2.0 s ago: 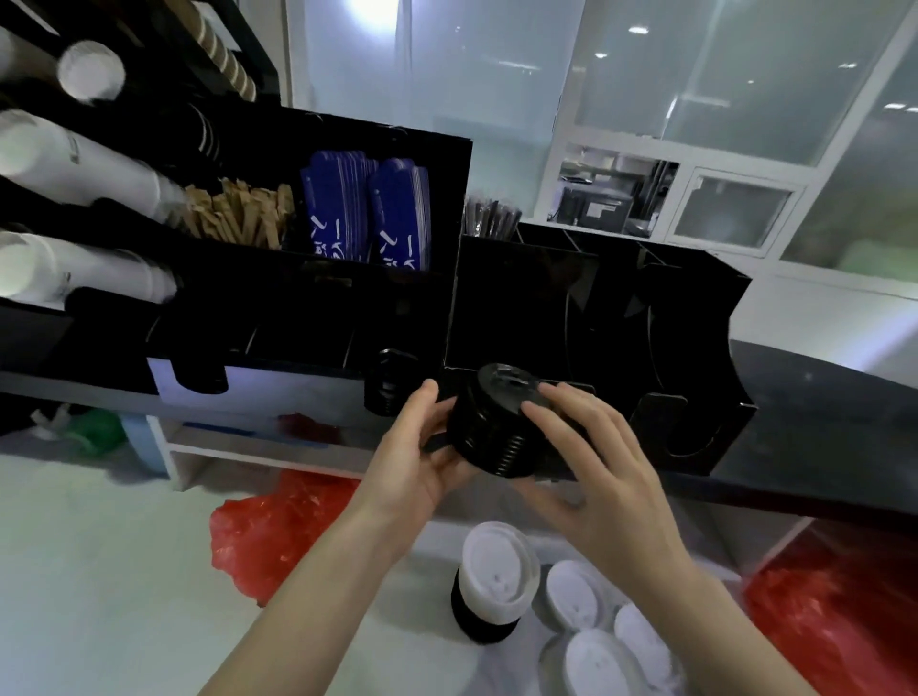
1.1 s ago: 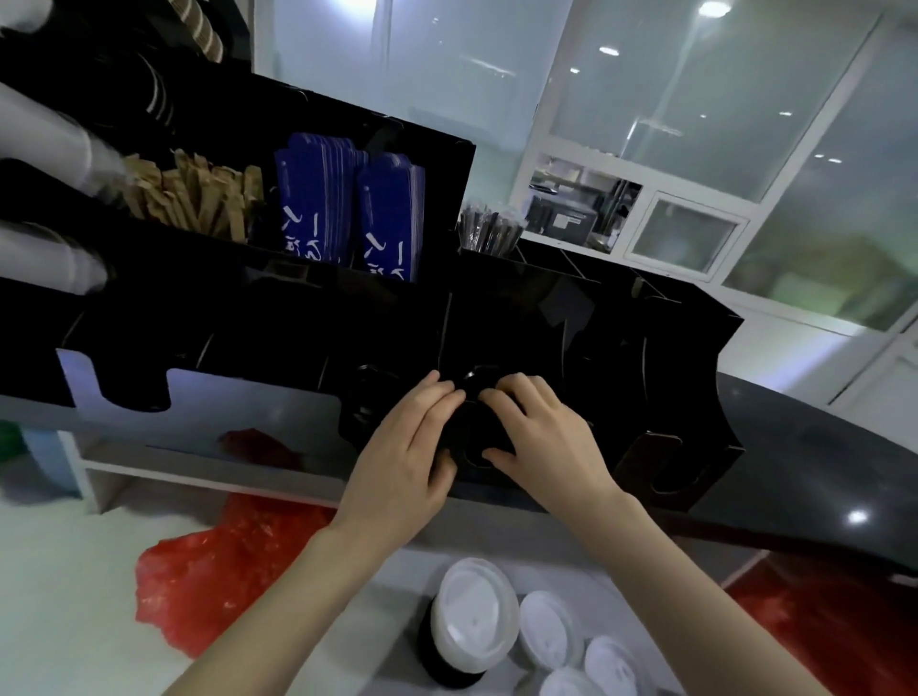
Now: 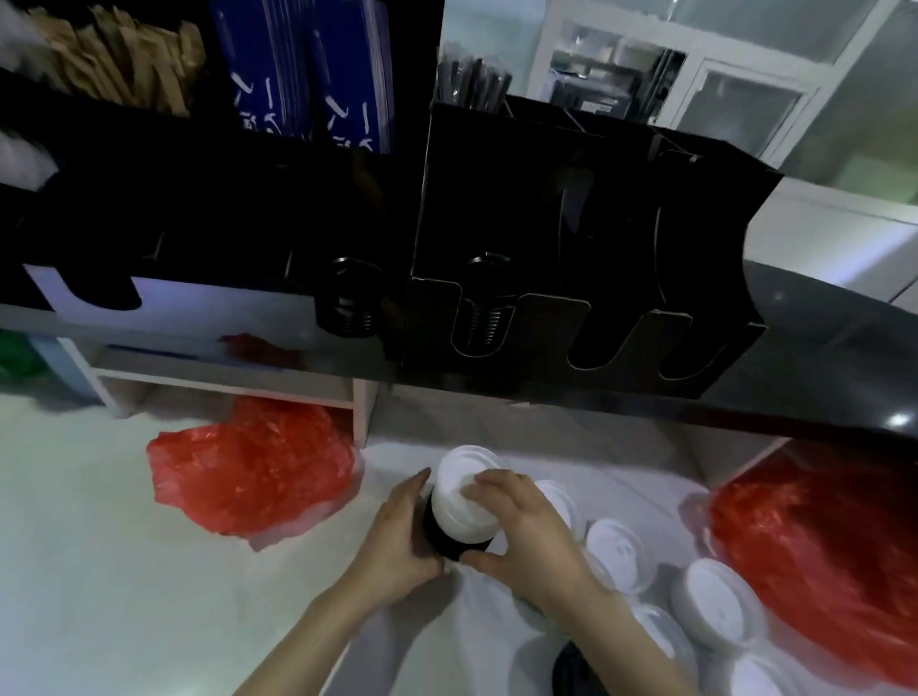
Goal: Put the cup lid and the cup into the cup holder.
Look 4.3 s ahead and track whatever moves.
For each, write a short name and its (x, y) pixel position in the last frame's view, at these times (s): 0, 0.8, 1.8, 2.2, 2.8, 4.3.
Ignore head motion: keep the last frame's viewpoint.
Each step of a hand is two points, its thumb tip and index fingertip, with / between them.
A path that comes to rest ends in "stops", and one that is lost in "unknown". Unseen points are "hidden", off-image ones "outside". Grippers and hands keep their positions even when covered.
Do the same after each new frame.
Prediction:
stack of white cup lids: (468, 489) (500, 481) (504, 490) (507, 496) (499, 478) (668, 238)
stack of black cup lids: (448, 535) (464, 515) (469, 529) (452, 539) (456, 524) (456, 524)
left hand: (460, 556)/(447, 471) (491, 551)/(470, 469) (497, 557)/(469, 473) (485, 585)/(439, 489) (468, 498)/(456, 451) (672, 245)/(625, 193)
right hand: (459, 555)/(461, 495) (496, 506)/(507, 478) (501, 512)/(510, 482) (514, 504)/(538, 531) (518, 493)/(514, 477) (681, 269)/(701, 209)

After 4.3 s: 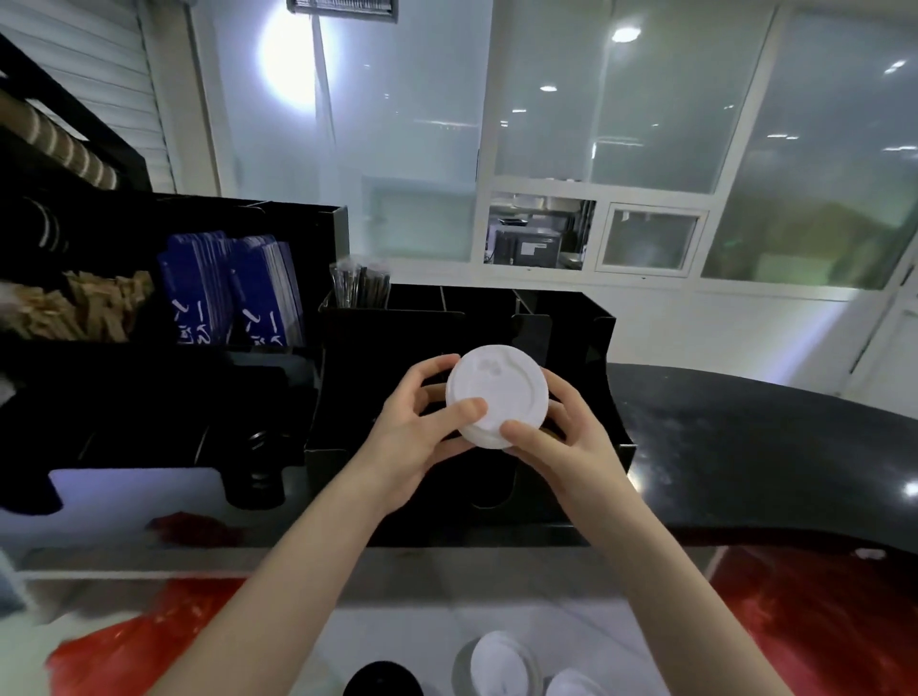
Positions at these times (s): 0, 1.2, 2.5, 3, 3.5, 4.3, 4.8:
stack of white cup lids: (496, 396) (499, 401) (486, 417) (481, 461) (486, 471) stops
stack of black cup lids: (383, 680) (383, 680) (383, 680) (383, 680) (383, 680) outside (185, 670)
left hand: (491, 405)/(467, 361) (484, 429)/(487, 348) (489, 458)/(483, 374) (449, 483)/(465, 433) (369, 646)/(365, 611) outside/(303, 647) outside/(198, 575)
right hand: (500, 425)/(523, 368) (496, 446)/(521, 368) (502, 456)/(497, 380) (496, 509)/(483, 442) (429, 643)/(433, 603) outside/(334, 668) outside/(205, 601)

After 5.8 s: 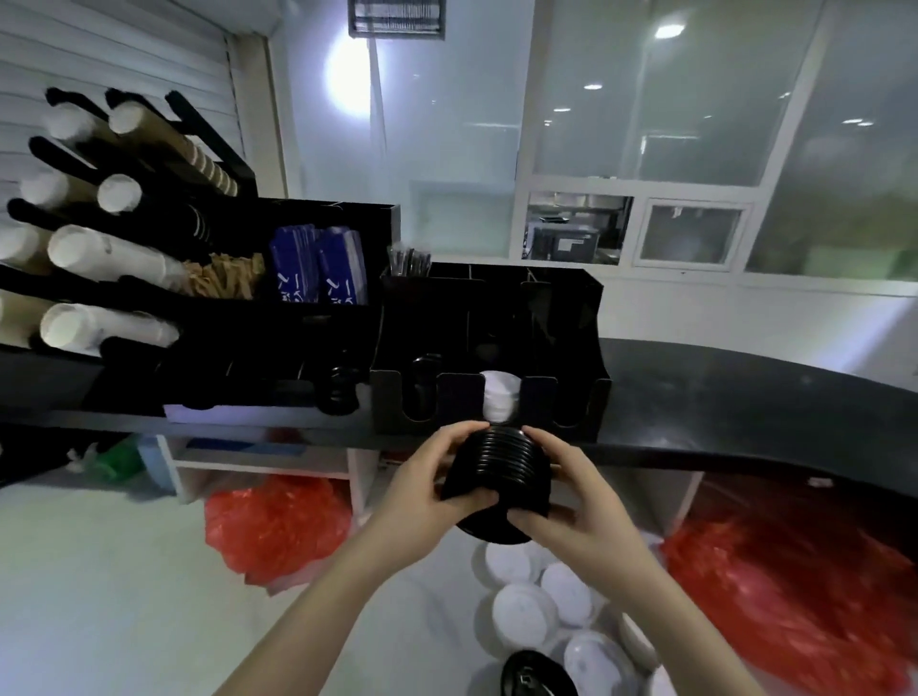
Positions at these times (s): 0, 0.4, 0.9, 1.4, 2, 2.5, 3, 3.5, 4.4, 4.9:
stack of black cup lids: (499, 482) (472, 473) (237, 423) (186, 356) (195, 378) stops
short stack of white cup lids: (512, 560) (512, 560) (512, 560) (512, 560) (512, 560) (512, 560) (512, 560) (512, 560) (500, 545) (516, 502)
short stack of white cup lids: (524, 614) (524, 614) (524, 614) (524, 614) (524, 614) (524, 614) (524, 614) (522, 618) (559, 555) (552, 543)
left hand: (493, 494)/(491, 425) (458, 477)/(462, 419) (225, 403)/(238, 378) (173, 428)/(170, 381) (165, 421)/(168, 376) (193, 426)/(205, 401) (466, 560)/(462, 546) (508, 613)/(508, 590) (480, 544)/(483, 521) (506, 527)/(498, 491)
right hand: (510, 516)/(520, 433) (489, 530)/(500, 427) (227, 464)/(258, 389) (178, 377)/(169, 314) (199, 412)/(187, 359) (221, 397)/(227, 373) (545, 577)/(549, 561) (539, 614)/(540, 587) (579, 548)/(570, 524) (573, 533)/(567, 510)

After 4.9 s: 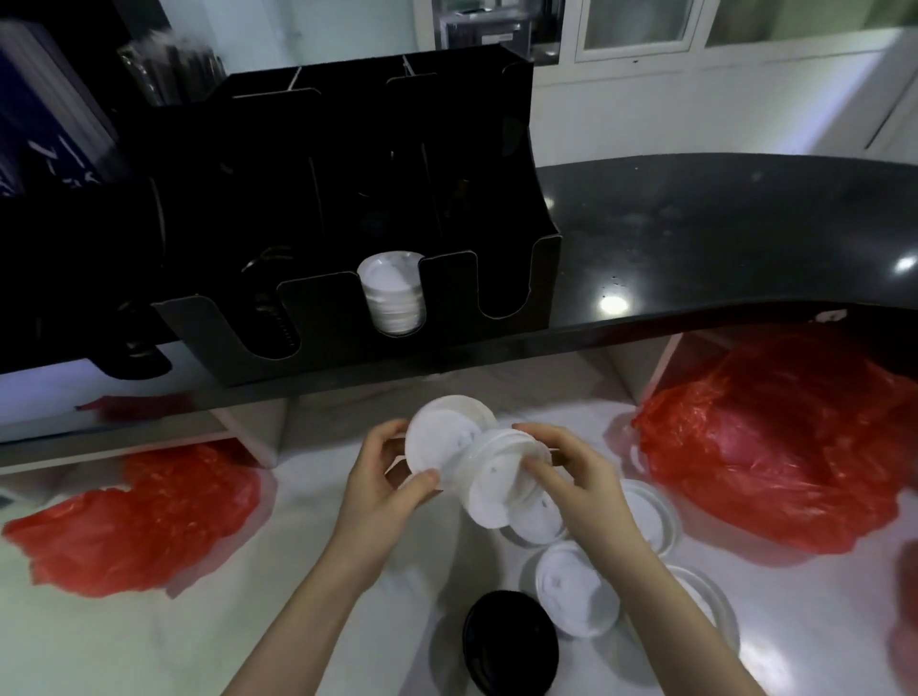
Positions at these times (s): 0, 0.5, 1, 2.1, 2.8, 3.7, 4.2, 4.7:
short stack of white cup lids: (448, 436) (473, 462) (440, 452) (317, 380) (327, 264) (388, 279) stops
short stack of white cup lids: (502, 478) (505, 488) (472, 474) (337, 399) (318, 292) (379, 246) (385, 252) (385, 252)
left hand: (438, 473)/(420, 428) (457, 536)/(456, 463) (449, 484)/(428, 430) (280, 419)/(310, 341) (289, 269)/(280, 212) (344, 329)/(337, 265) (443, 441)/(448, 427) (516, 507)/(507, 491)
right hand: (527, 461)/(517, 434) (528, 468)/(536, 452) (465, 519)/(510, 391) (270, 485)/(364, 288) (324, 339)/(297, 229) (396, 308)/(371, 263) (548, 477)/(542, 448) (583, 592)/(564, 568)

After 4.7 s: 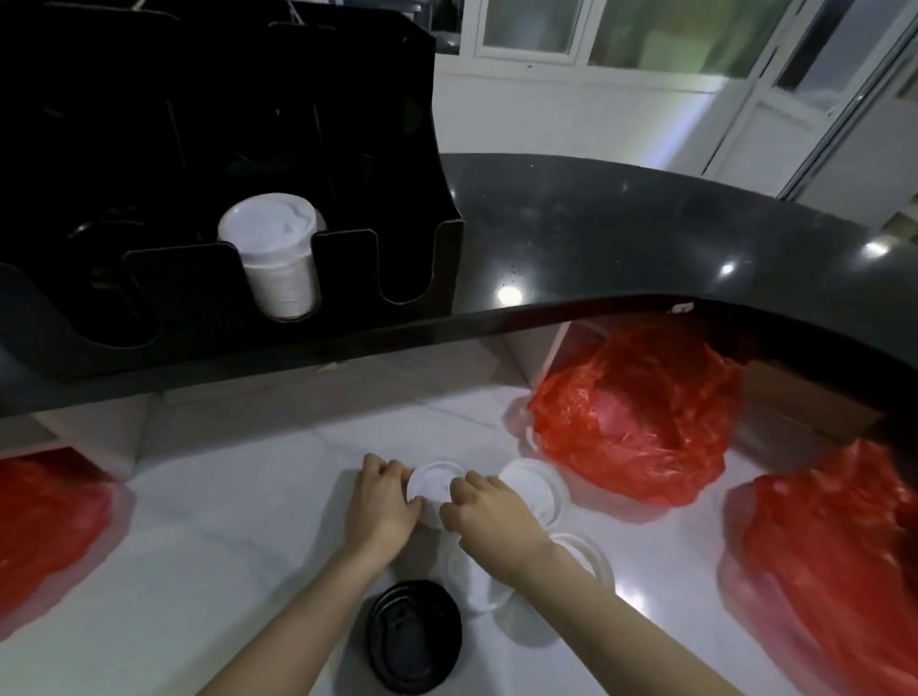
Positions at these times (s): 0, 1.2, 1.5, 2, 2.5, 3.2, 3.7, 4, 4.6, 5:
short stack of white cup lids: (435, 491) (425, 422) (413, 421) (320, 304) (261, 214) stops
short stack of white cup lids: (478, 580) (431, 423) (418, 424) (318, 302) (260, 229) (269, 236) stops
stack of white cup lids: (532, 491) (532, 491) (532, 491) (532, 491) (532, 491) (532, 491) (528, 481) (569, 500) (583, 585) (576, 577)
stack of white cup lids: (581, 564) (581, 564) (581, 564) (581, 564) (581, 564) (581, 564) (581, 564) (581, 564) (581, 564) (574, 590)
left hand: (420, 495)/(411, 479) (416, 437)/(403, 395) (400, 420)/(390, 395) (311, 282)/(303, 256) (229, 304)/(209, 234) (491, 469)/(479, 452) (501, 494)/(500, 457) (551, 491)/(529, 478) (566, 558)/(544, 531) (561, 584)/(549, 554)
right hand: (484, 569)/(467, 548) (451, 396)/(465, 381) (442, 408)/(444, 391) (371, 337)/(349, 282) (298, 261)/(260, 215) (544, 474)/(543, 446) (538, 496)/(544, 448) (581, 513)/(580, 457) (591, 558)/(579, 519) (592, 554)/(579, 544)

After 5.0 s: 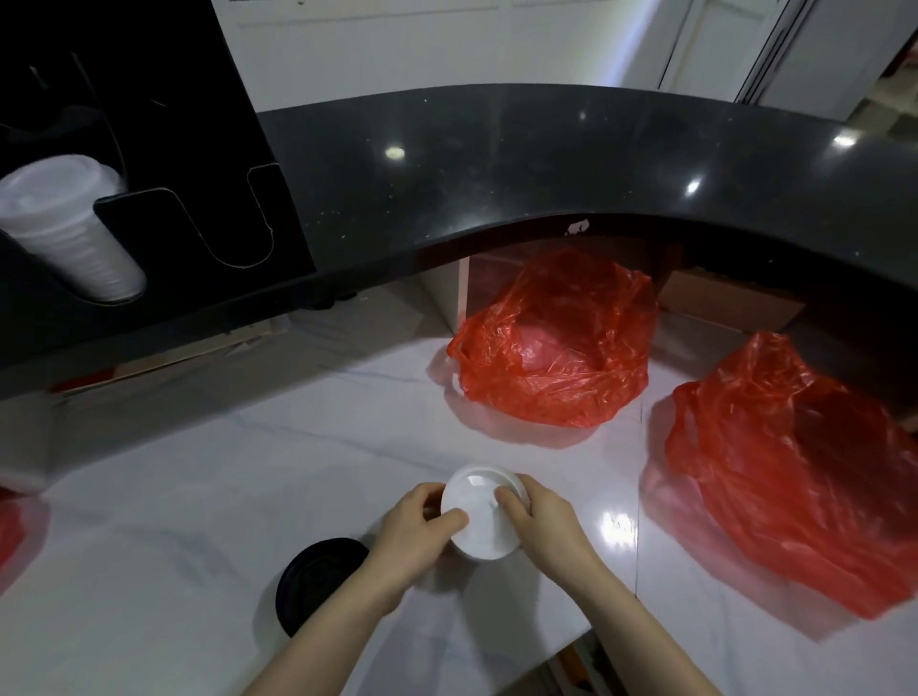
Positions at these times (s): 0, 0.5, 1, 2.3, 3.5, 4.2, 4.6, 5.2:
stack of white cup lids: (483, 511) (353, 422) outside (171, 167) (196, 179) stops
stack of white cup lids: (483, 522) (396, 456) (180, 253) (236, 226) (224, 232) stops
short stack of black cup lids: (320, 584) (320, 584) hidden hidden (253, 628) outside outside outside
left hand: (462, 519)/(460, 493) (384, 490)/(357, 402) (108, 260)/(36, 135) (130, 257)/(117, 185) (249, 621)/(237, 566) outside outside outside
right hand: (501, 487)/(493, 479) (385, 470)/(404, 385) (89, 312)/(113, 112) (263, 261)/(214, 181) (306, 616)/(298, 583) outside outside outside

